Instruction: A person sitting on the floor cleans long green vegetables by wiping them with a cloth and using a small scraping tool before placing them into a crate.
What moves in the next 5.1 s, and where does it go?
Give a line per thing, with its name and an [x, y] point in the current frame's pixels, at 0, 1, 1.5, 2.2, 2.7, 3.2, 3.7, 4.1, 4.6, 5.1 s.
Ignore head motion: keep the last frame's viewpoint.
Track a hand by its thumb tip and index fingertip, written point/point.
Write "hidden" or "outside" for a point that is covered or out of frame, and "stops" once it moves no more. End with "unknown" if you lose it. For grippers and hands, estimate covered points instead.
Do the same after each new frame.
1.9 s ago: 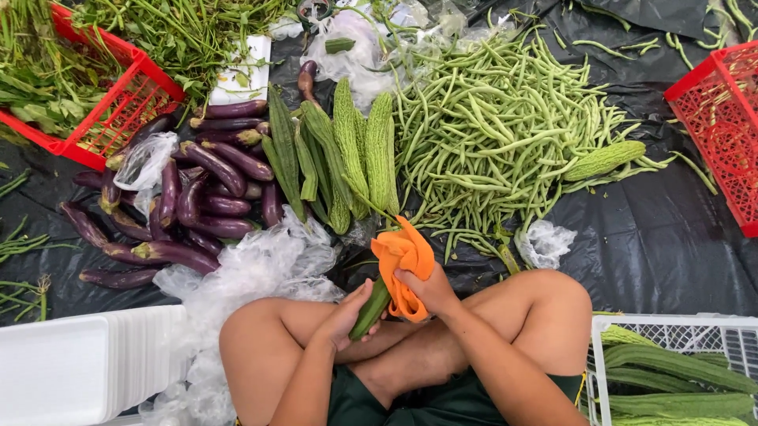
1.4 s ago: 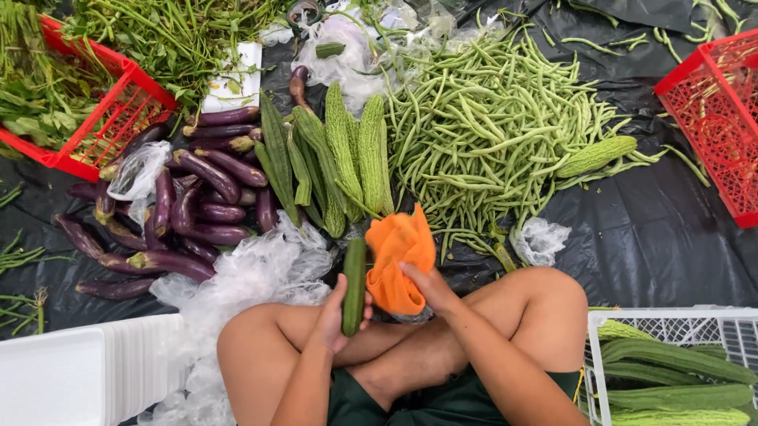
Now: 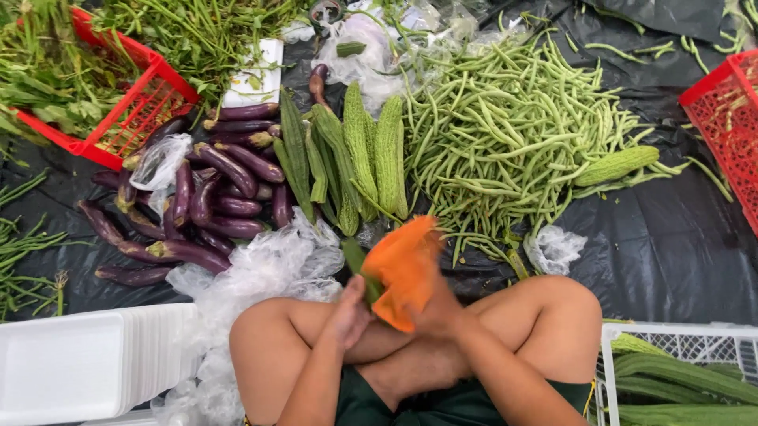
short dark green ridged gourd: [366, 277] [372, 285] [373, 287] [373, 296] [391, 312] [384, 297] [388, 313] [385, 306] [385, 311] [383, 314]
orange cloth: [403, 270] [413, 289] [392, 286] [382, 313] [403, 284] [387, 309] [407, 284] [407, 298] [418, 298] [416, 296]
left hand: [359, 277]/[371, 273] [368, 275]/[380, 273] [373, 276]/[379, 268] [361, 279]/[372, 274] [392, 287]/[397, 280] [373, 277]/[384, 275] [391, 283]/[388, 294] [388, 279]/[388, 288] stops
right hand: [394, 306]/[395, 257] [425, 289]/[412, 247] [380, 326]/[381, 271] [382, 338]/[380, 311] [400, 293]/[408, 286] [381, 325]/[394, 310] [402, 288]/[421, 294] [404, 286]/[420, 297] [408, 280]/[424, 296] [410, 275]/[425, 293]

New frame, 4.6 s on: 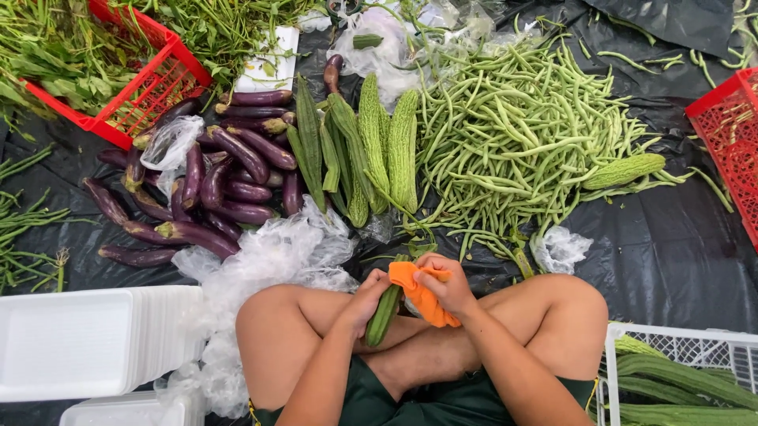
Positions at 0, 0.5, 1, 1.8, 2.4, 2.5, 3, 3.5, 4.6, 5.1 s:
orange cloth: [422, 291] [421, 289] [418, 294] [417, 295] [401, 296] [419, 289] [395, 284] [395, 285] [410, 294] [380, 329]
left hand: [393, 271]/[387, 283] [392, 269]/[387, 285] [391, 272]/[393, 282] [394, 276]/[398, 280] [389, 274]/[387, 278] [382, 267]/[382, 276] [382, 266]/[383, 278] [385, 272]/[385, 279] [388, 270]/[407, 285] [379, 262]/[395, 278]
right hand: [413, 273]/[428, 289] [415, 268]/[430, 287] [409, 276]/[421, 289] [413, 270]/[418, 282] [386, 298]/[389, 282] [409, 268]/[414, 262] [397, 278]/[389, 267] [387, 304]/[388, 286] [393, 305]/[399, 294] [365, 345]/[371, 329]

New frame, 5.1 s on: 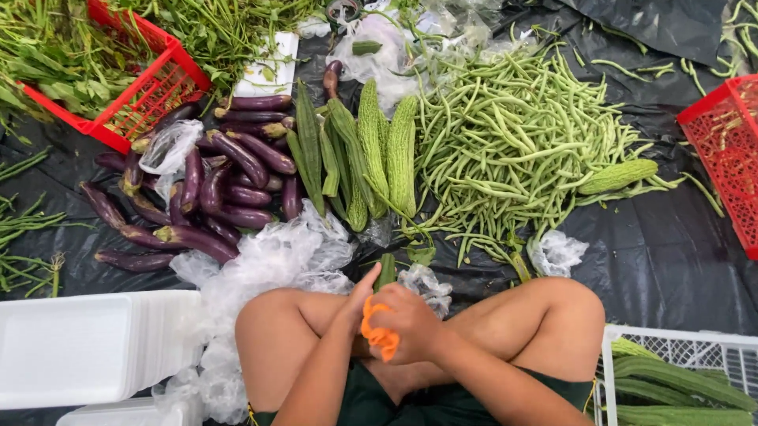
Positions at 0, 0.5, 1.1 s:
orange cloth: [379, 328] [403, 281] [401, 283]
right hand: [363, 344]/[371, 327] [394, 284]/[402, 276] [392, 288]/[398, 279]

